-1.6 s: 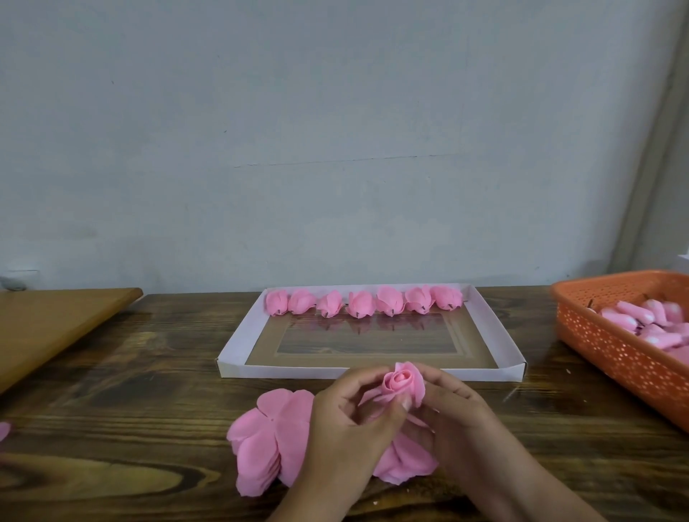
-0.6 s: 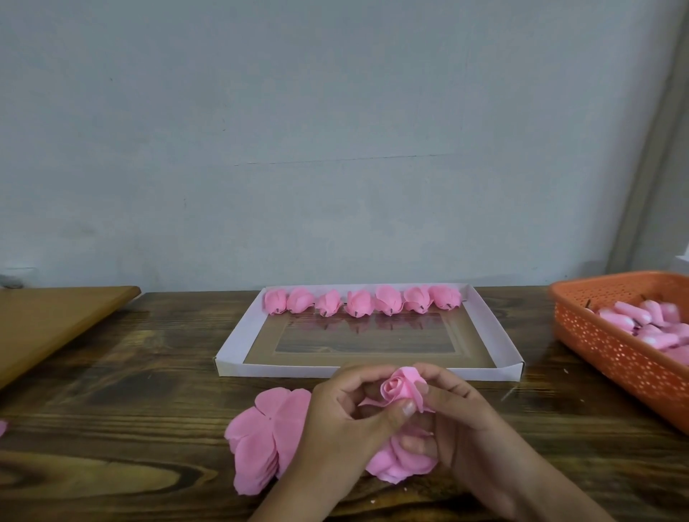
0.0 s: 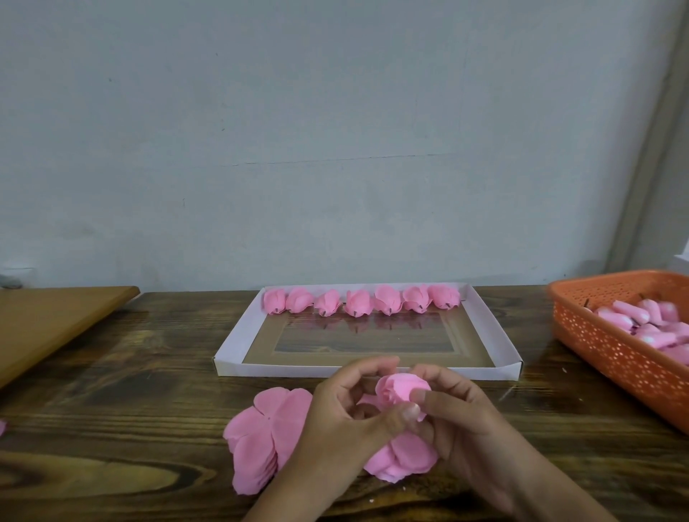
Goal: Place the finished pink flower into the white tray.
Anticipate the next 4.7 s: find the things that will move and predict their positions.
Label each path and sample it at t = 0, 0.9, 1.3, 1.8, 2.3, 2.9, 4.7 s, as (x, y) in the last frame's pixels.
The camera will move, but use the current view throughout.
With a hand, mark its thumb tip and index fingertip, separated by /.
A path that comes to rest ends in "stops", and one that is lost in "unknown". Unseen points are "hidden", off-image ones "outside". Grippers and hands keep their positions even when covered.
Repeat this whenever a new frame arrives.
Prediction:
pink foam rose: (402, 391) (407, 395) (408, 398) (395, 390) (372, 393) (362, 398) hidden
left hand: (424, 413)/(402, 358) (389, 387)/(394, 381) (398, 394)/(404, 381) (435, 411)/(418, 366) (395, 374)/(410, 377) (372, 358)/(388, 391) unknown
right hand: (408, 404)/(394, 382) (403, 407)/(393, 376) (396, 403)/(395, 385) (400, 404)/(384, 384) (389, 409)/(359, 385) (380, 422)/(381, 446) unknown

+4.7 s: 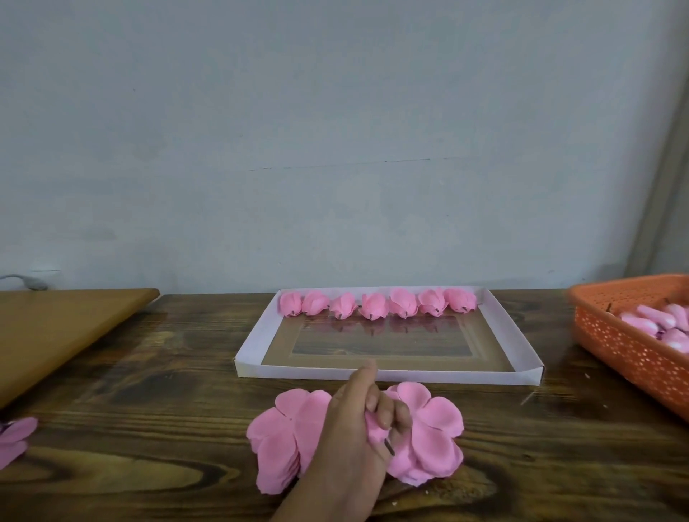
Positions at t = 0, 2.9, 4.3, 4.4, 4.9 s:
pink foam rose: hidden hidden (386, 427) (387, 427) (355, 406)

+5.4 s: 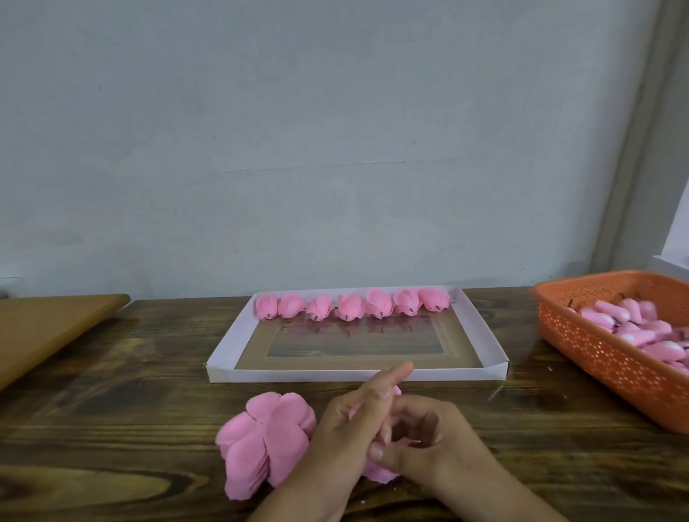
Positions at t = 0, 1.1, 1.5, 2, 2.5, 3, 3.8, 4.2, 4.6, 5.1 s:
pink foam rose: (371, 418) (379, 460) (384, 445) (426, 370) (426, 370) (424, 372) (416, 376) (409, 381) (404, 388) (396, 395)
pink five-petal foam sheet: (386, 412) (386, 412) (386, 412) (386, 412) (386, 412) (391, 419) (404, 421) (404, 419) (394, 414) (385, 425)
left hand: (391, 377)/(400, 409) (409, 397)/(437, 408) (389, 393)/(416, 425) (347, 387)/(351, 367) (361, 405)/(360, 392) (360, 412)/(365, 372) (381, 414)/(383, 394) (387, 414)/(398, 398) (398, 420)/(392, 394) (376, 397)/(391, 404)
right hand: (366, 451)/(379, 449) (377, 451)/(362, 449) (388, 457)/(373, 442) (421, 388)/(404, 375) (426, 386)/(403, 366) (425, 388)/(401, 365) (412, 392)/(395, 362) (407, 401)/(391, 366) (401, 407)/(385, 375) (391, 423)/(376, 381)

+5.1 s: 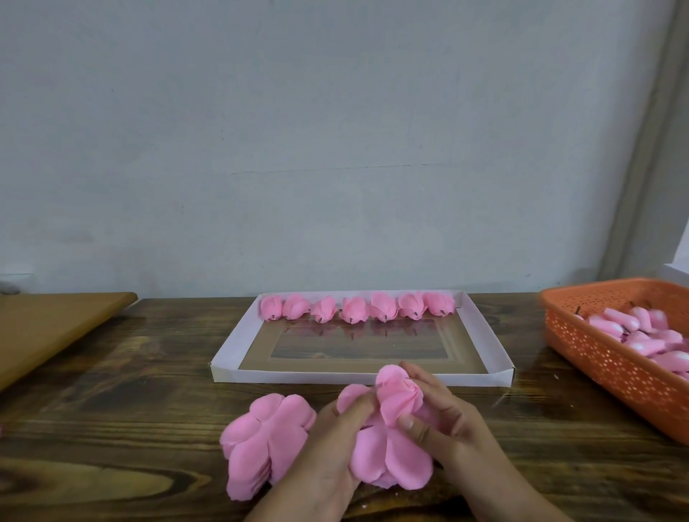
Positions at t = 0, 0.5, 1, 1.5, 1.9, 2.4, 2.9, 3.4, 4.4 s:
pink foam rose: (399, 399) (401, 395) (405, 390) (414, 383) (400, 396) (402, 393) (402, 396) (415, 383) (408, 393)
pink five-petal foam sheet: (388, 428) (385, 425) (392, 423) (398, 416) (382, 424) (390, 425) (389, 425) (399, 412) (399, 434)
left hand: (379, 400)/(394, 408) (382, 393)/(390, 410) (387, 401)/(394, 393) (377, 399)/(394, 403) (375, 385)/(390, 392) (372, 371)/(396, 378) (373, 366)/(392, 379) (372, 383)/(402, 387) (405, 405)/(394, 403)
right hand: (394, 426)/(380, 384) (395, 415)/(382, 380) (396, 409)/(394, 377) (411, 414)/(407, 374) (398, 420)/(391, 384) (400, 418)/(390, 385) (398, 416)/(390, 380) (415, 403)/(404, 375) (399, 416)/(387, 376)

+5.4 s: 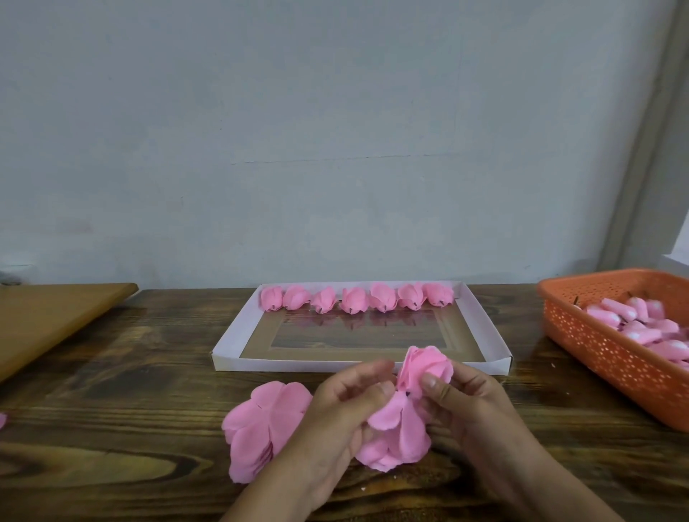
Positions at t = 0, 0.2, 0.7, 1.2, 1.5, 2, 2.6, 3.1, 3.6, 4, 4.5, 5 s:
pink foam rose: (424, 369) (425, 369) (414, 378) (414, 376) (418, 375) (411, 381) (404, 386) (400, 389) (402, 388) (369, 361) (364, 359) (370, 365)
pink five-petal foam sheet: (406, 399) (402, 397) (396, 403) (398, 401) (403, 406) (402, 415) (398, 422) (396, 426) (400, 426) (384, 399) (385, 393) (388, 400)
left hand: (401, 394)/(397, 373) (394, 400)/(395, 378) (386, 389)/(391, 384) (386, 379)/(392, 374) (378, 382)/(401, 375) (409, 394)/(396, 364) (412, 389)/(413, 377) (407, 392)/(408, 376) (413, 395)/(414, 385) (383, 366)/(386, 371) (366, 368)/(381, 375) (373, 363)/(383, 377)
right hand: (420, 386)/(404, 375) (422, 384)/(404, 371) (409, 390)/(397, 376) (409, 389)/(398, 372) (413, 390)/(401, 370) (407, 390)/(391, 374) (401, 391)/(383, 374) (404, 395)/(381, 389) (408, 388)/(385, 375) (417, 382)/(399, 363) (396, 408)/(387, 393) (403, 403)/(380, 393)

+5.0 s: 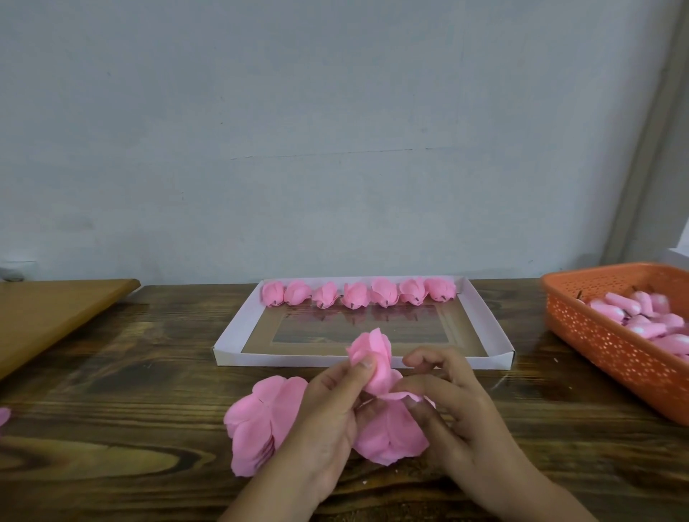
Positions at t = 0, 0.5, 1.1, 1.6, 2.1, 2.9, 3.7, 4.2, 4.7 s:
pink foam rose: (371, 360) (397, 380) (399, 386) (396, 377) (359, 344) (403, 378) (400, 380) (401, 385) (379, 406)
pink five-petal foam sheet: (390, 394) (402, 401) (402, 406) (402, 394) (366, 357) (409, 393) (409, 392) (411, 395) hidden
left hand: (375, 357)/(385, 371) (405, 380)/(408, 375) (410, 374)/(408, 373) (407, 381)/(406, 370) (368, 345)/(375, 348) (408, 385)/(410, 365) (418, 387)/(410, 353) (430, 405)/(403, 348) (434, 412)/(434, 376)
right hand: (405, 397)/(381, 387) (409, 375)/(403, 381) (409, 378)/(392, 367) (410, 366)/(396, 364) (424, 353)/(416, 392) (421, 373)/(415, 383) (415, 379)/(399, 359) (409, 381)/(380, 375) (404, 418)/(362, 386)

